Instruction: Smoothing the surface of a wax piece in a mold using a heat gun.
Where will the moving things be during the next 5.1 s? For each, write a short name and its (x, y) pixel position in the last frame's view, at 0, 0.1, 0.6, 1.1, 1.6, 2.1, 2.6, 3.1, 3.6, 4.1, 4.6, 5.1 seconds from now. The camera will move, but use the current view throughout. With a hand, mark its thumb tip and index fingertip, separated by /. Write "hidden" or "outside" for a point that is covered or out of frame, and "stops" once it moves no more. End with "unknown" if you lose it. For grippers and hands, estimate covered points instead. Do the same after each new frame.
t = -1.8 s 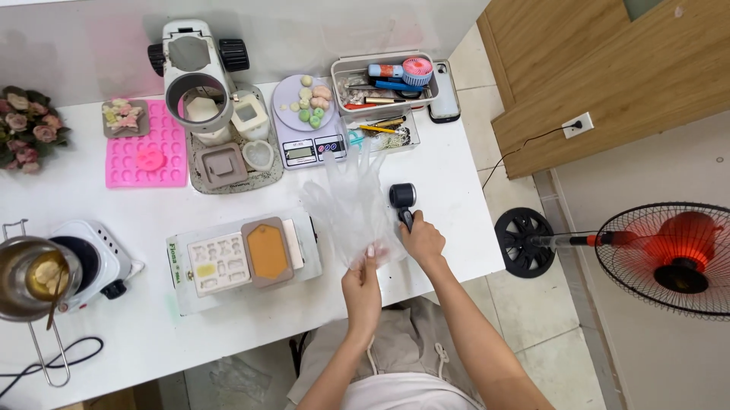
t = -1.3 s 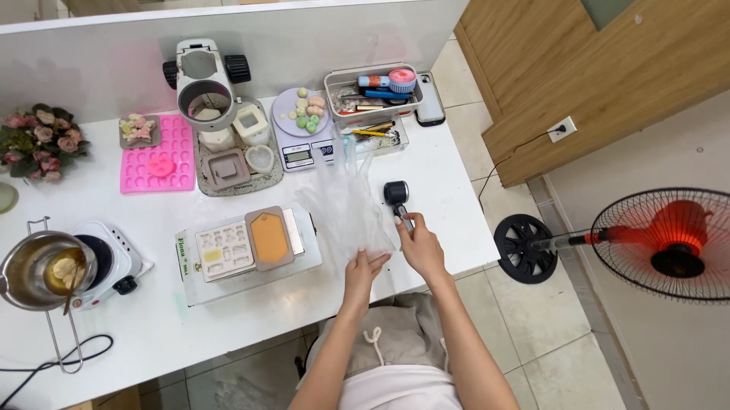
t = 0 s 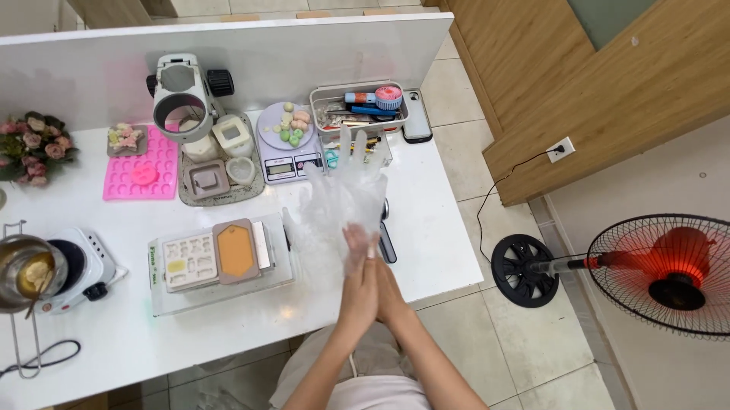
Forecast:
left hand: (369, 252)/(379, 232) (383, 260)/(387, 236) (375, 252)/(367, 247) (416, 306)/(428, 292) (442, 372)/(458, 358) (350, 280)/(358, 291) (320, 259)/(328, 251) (364, 252)/(374, 232) (348, 234)/(329, 214) (259, 223)/(297, 188) (298, 229)/(340, 204) (336, 243)/(367, 227)
right hand: (353, 273)/(352, 228) (351, 256)/(356, 218) (408, 208)/(394, 175) (467, 214)/(433, 180) (499, 226)/(461, 181) (506, 229)/(502, 213) (466, 225)/(459, 214) (369, 278)/(391, 226) (363, 271)/(368, 268) (344, 319)/(346, 315) (393, 276)/(388, 267) (431, 235)/(436, 242)

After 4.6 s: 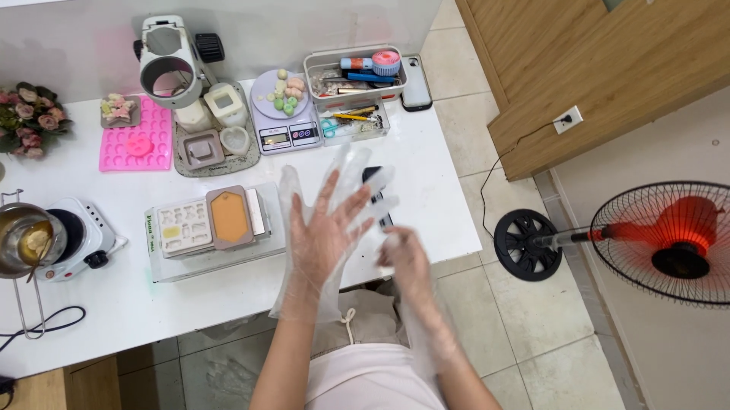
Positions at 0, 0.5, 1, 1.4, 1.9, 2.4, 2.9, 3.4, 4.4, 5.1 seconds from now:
black handheld blower (heat gun): (376, 195) (376, 195) (376, 195) (376, 195) (376, 195) (380, 194) (378, 200) (225, 210) (241, 203) (231, 218)
left hand: (290, 194)/(335, 170) (330, 209)/(362, 194) (295, 185)/(327, 149) (283, 164)/(329, 121) (195, 180)/(246, 141) (330, 236)/(361, 213) (315, 197)/(305, 177) (210, 185)/(200, 160) (171, 234)/(151, 195) (242, 247)/(220, 187)
right hand: (389, 241)/(385, 234) (428, 201)/(433, 207) (366, 255)/(361, 267) (352, 293)/(360, 299) (379, 230)/(382, 225) (377, 209)/(390, 199) (397, 213)/(371, 202) (250, 225)/(248, 213) (244, 212)/(259, 192) (245, 236)/(246, 214)

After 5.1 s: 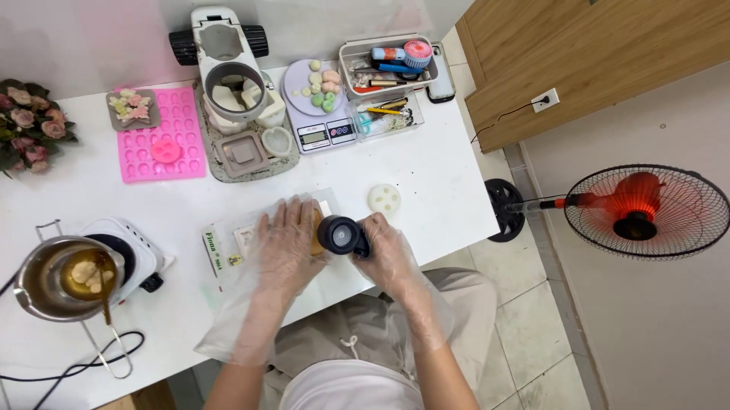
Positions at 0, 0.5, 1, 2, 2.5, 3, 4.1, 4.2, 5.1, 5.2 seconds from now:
black handheld blower (heat gun): (351, 239) (354, 245) (328, 214) (349, 225) (335, 234) (329, 215) (278, 226) (299, 243) (340, 215) (338, 220)
left hand: (328, 258)/(306, 198) (317, 263)/(308, 196) (315, 264)/(298, 192) (304, 263)/(291, 220) (283, 275)/(241, 250) (326, 312)/(261, 246) (338, 310)/(284, 246) (336, 315)/(279, 249) (326, 271)/(313, 238) (317, 268)/(310, 238)
right hand: (351, 252)/(355, 231) (354, 256)/(359, 233) (337, 243)/(340, 221) (359, 243)/(346, 221) (352, 240)/(342, 218) (340, 233)/(328, 211) (289, 242)/(289, 208) (306, 244)/(299, 213) (333, 236)/(334, 208) (329, 237)/(333, 215)

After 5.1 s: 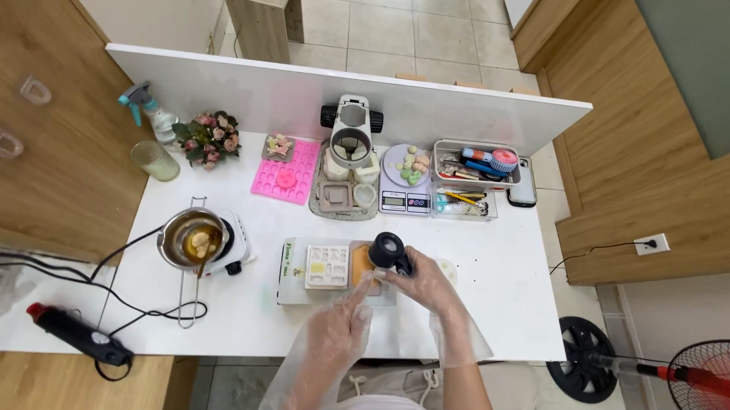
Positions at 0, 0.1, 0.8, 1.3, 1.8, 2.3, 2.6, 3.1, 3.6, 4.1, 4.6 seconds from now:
black handheld blower (heat gun): (395, 256) (392, 260) (392, 265) (383, 258) (387, 256) (400, 258) (394, 266) (399, 246) (377, 264) (369, 284) (383, 262)
left hand: (368, 310)/(366, 276) (362, 301)/(364, 272) (371, 317)/(336, 266) (379, 325)/(344, 268) (372, 314)/(343, 263) (372, 315)/(345, 263) (374, 316)/(346, 265) (371, 315)/(344, 265) (373, 311)/(348, 283) (372, 315)/(347, 284) (370, 313)/(341, 267)
right hand: (383, 281)/(391, 259) (379, 280)/(388, 264) (390, 276)/(387, 258) (379, 280)/(385, 262) (388, 276)/(393, 257) (404, 274)/(405, 260) (399, 271)/(396, 253) (389, 264)/(388, 247) (374, 287)/(370, 262) (374, 291)/(366, 265) (380, 265)/(381, 249)

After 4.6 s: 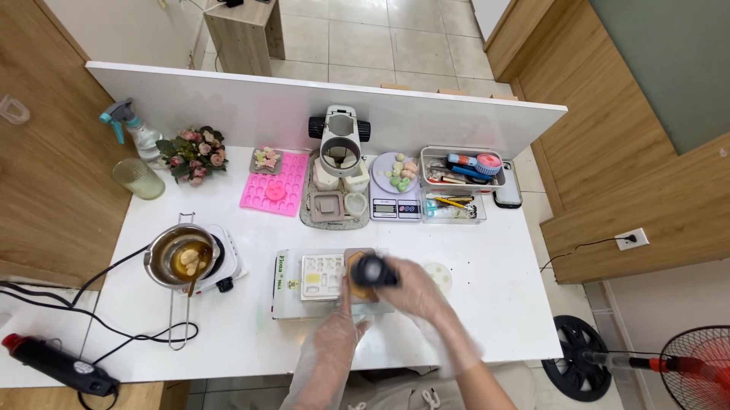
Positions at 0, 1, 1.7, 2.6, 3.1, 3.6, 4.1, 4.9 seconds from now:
black handheld blower (heat gun): (378, 272) (384, 273) (381, 256) (384, 276) (393, 270) (393, 275) (401, 277) (398, 278)
left hand: (368, 326)/(336, 281) (345, 332)/(336, 281) (341, 330)/(338, 286) (336, 331)/(341, 278) (334, 331)/(341, 278) (335, 338)/(344, 283) (335, 330)/(346, 279) (338, 330)/(335, 278)
right hand: (375, 276)/(374, 260) (386, 276)/(386, 258) (378, 280)/(380, 256) (392, 311)/(386, 283) (395, 305)/(391, 279) (400, 309)/(392, 283) (397, 308)/(392, 276) (396, 311)/(390, 282)

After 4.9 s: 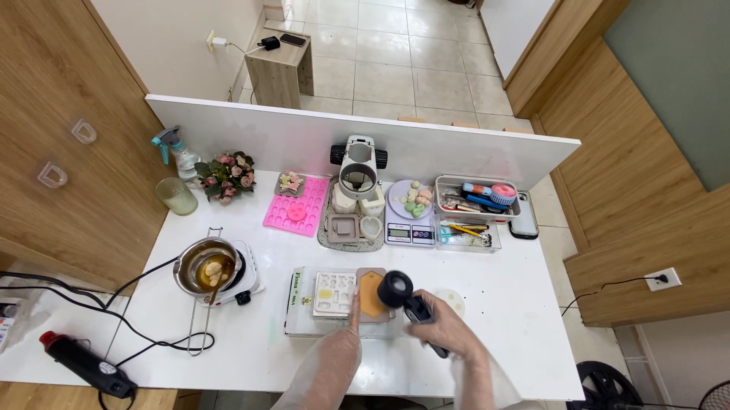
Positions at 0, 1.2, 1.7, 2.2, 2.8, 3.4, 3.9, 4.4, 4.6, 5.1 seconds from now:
black handheld blower (heat gun): (409, 303) (406, 304) (413, 300) (428, 297) (426, 300) (424, 297) (419, 295) stops
left hand: (348, 353)/(347, 300) (368, 361)/(353, 300) (372, 357)/(350, 301) (386, 339)/(385, 302) (401, 348)/(336, 289) (412, 353)/(383, 288) (383, 319)/(382, 283) (383, 321)/(377, 286) (382, 337)/(382, 300) (382, 334)/(377, 296)
right hand: (406, 335)/(401, 306) (396, 333)/(399, 309) (399, 324)/(405, 303) (414, 315)/(422, 297) (412, 320)/(422, 305) (409, 314)/(421, 303) (404, 313)/(413, 296) stops

